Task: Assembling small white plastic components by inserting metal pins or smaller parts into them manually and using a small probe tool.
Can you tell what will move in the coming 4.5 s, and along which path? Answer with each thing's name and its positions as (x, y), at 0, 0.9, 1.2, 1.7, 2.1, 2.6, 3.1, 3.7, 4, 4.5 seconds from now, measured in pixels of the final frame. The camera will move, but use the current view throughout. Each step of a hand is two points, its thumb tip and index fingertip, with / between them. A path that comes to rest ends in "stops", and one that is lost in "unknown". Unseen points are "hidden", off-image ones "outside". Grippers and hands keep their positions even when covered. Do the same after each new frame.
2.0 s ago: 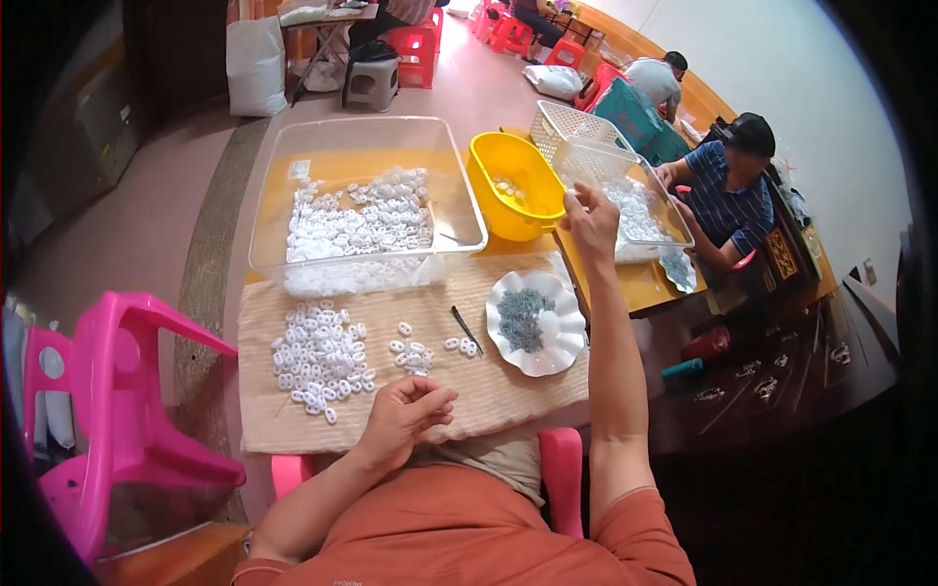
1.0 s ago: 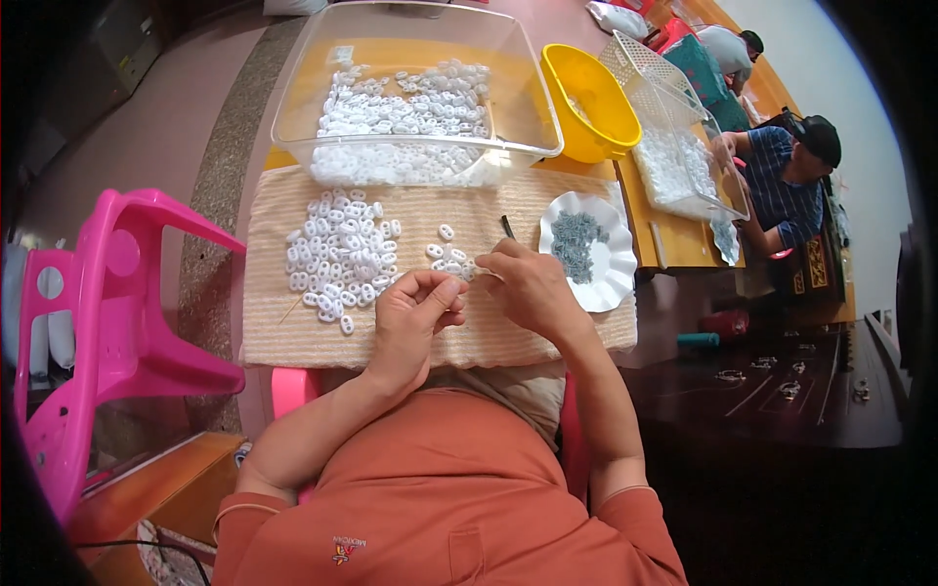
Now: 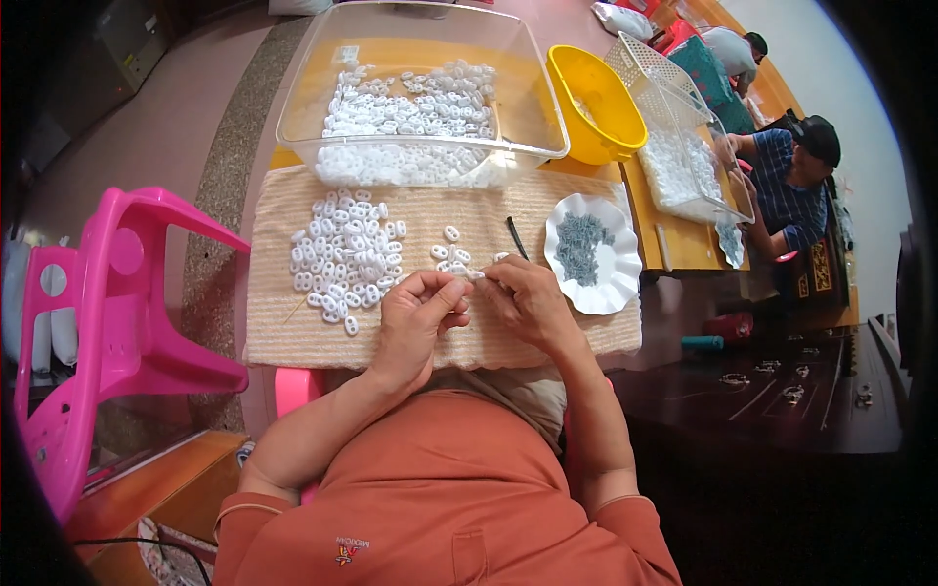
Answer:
small translucent white plastic insert: (475, 274) (489, 307) hidden hidden hidden hidden hidden hidden hidden hidden
left hand: (457, 284)/(460, 285) (476, 302)/(480, 302) (481, 311)/(480, 308) (485, 318)/(482, 312) stops
right hand: (491, 284)/(492, 276) (500, 316)/(497, 307) (584, 287)/(588, 277) (607, 251)/(609, 241) (600, 251)/(600, 238) (597, 255)/(596, 254) (598, 257)/(599, 255) (600, 256)/(599, 249) (600, 258)/(598, 252) (599, 265)/(599, 257)

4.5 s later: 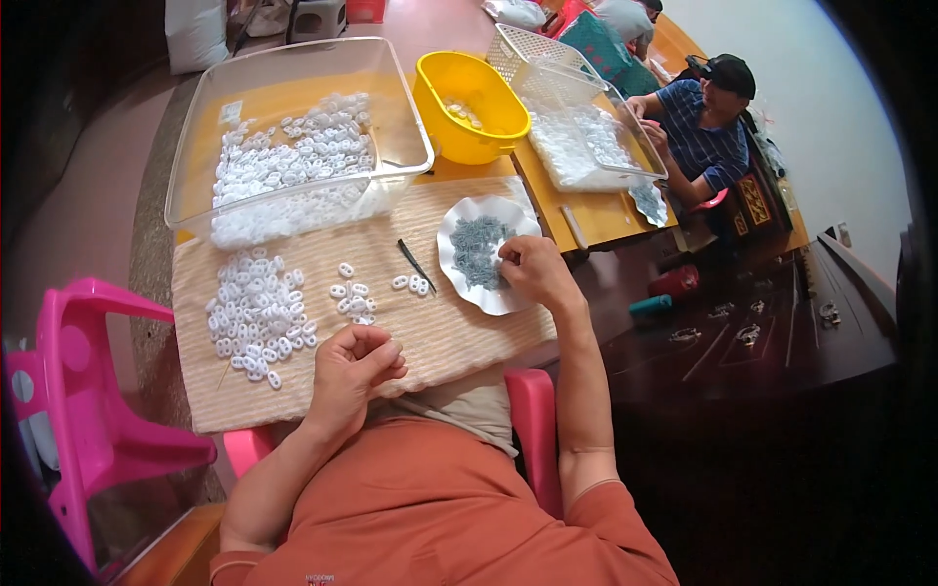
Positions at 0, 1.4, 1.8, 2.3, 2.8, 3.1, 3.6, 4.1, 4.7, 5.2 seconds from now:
right hand: (507, 261)/(506, 253) (430, 343)/(431, 337) (422, 352)/(420, 348) (418, 345)/(417, 349) (410, 342)/(406, 344) (409, 343)/(405, 342) (406, 343)/(405, 340) (402, 347)/(398, 346) (494, 281)/(497, 279) (432, 335)/(427, 324)

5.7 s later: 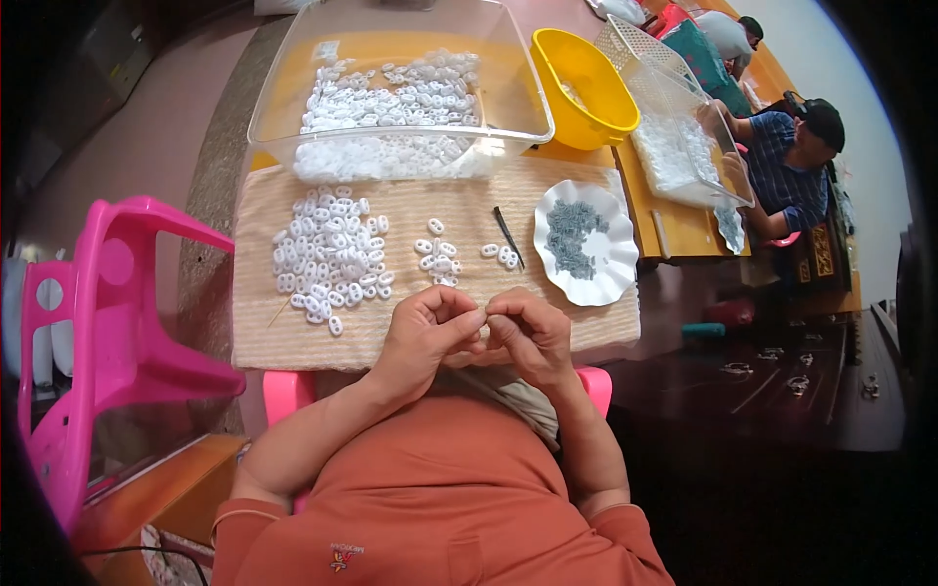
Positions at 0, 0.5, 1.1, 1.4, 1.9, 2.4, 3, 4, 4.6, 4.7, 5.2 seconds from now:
white oval two-hole plastic housing: (490, 251) (490, 251) (490, 251) (490, 251) (490, 251) (490, 251) (490, 251) hidden (478, 299) stops
small translucent white plastic insert: (484, 312) (482, 312) (477, 310) (477, 310) (478, 310) (478, 316) (478, 312) (471, 301) stops
tiny metal spring: (488, 314) (486, 310) (483, 308) (483, 308) (484, 308) (482, 311) (482, 304) (480, 298) (471, 286) stops
left hand: (475, 315)/(475, 312) (473, 314)/(478, 301) (470, 314)/(474, 300) (470, 313)/(473, 301) (470, 314)/(473, 302) (474, 319)/(476, 308) (475, 317)/(477, 306) (466, 304)/(470, 295) (461, 300)/(463, 288) stops
right hand: (494, 320)/(490, 314) (497, 311)/(491, 311) (494, 313)/(491, 312) (495, 312)/(491, 312) (493, 312)/(490, 312) (489, 317)/(489, 317) (490, 314)/(486, 313) (498, 265)/(504, 260) (488, 300)/(481, 291) (484, 305)/(476, 290) (482, 313)/(472, 292)

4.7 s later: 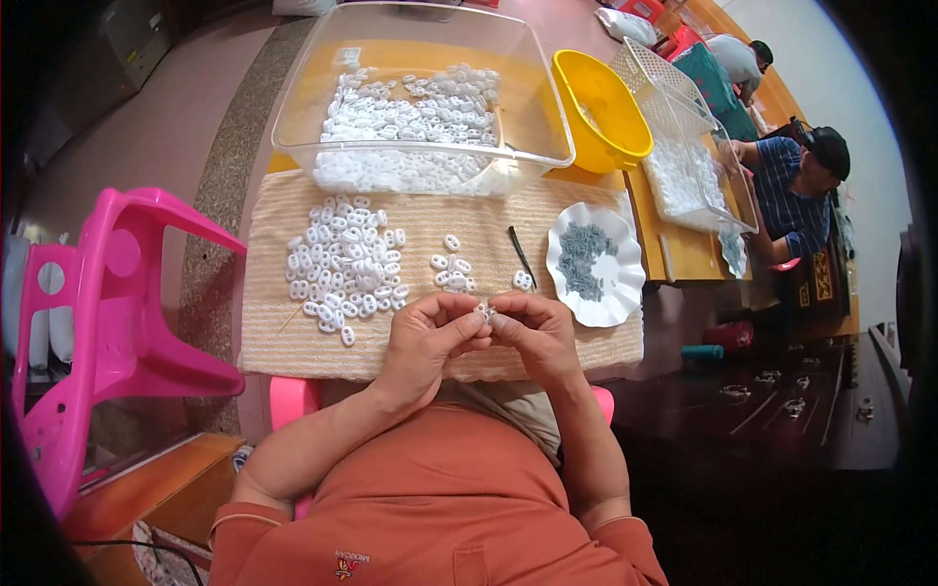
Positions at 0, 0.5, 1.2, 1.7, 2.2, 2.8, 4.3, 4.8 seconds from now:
left hand: (474, 316)/(477, 304) (476, 318)/(478, 306) (475, 321)/(479, 309) (476, 324)/(481, 312) (477, 326)/(482, 313) (477, 326)/(485, 315) (480, 329)/(486, 318) (484, 333)/(488, 321)
right hand: (497, 322)/(489, 307) (494, 329)/(485, 308) (503, 328)/(497, 302) (505, 332)/(497, 307) (507, 332)/(497, 306) (500, 336)/(492, 310) stops

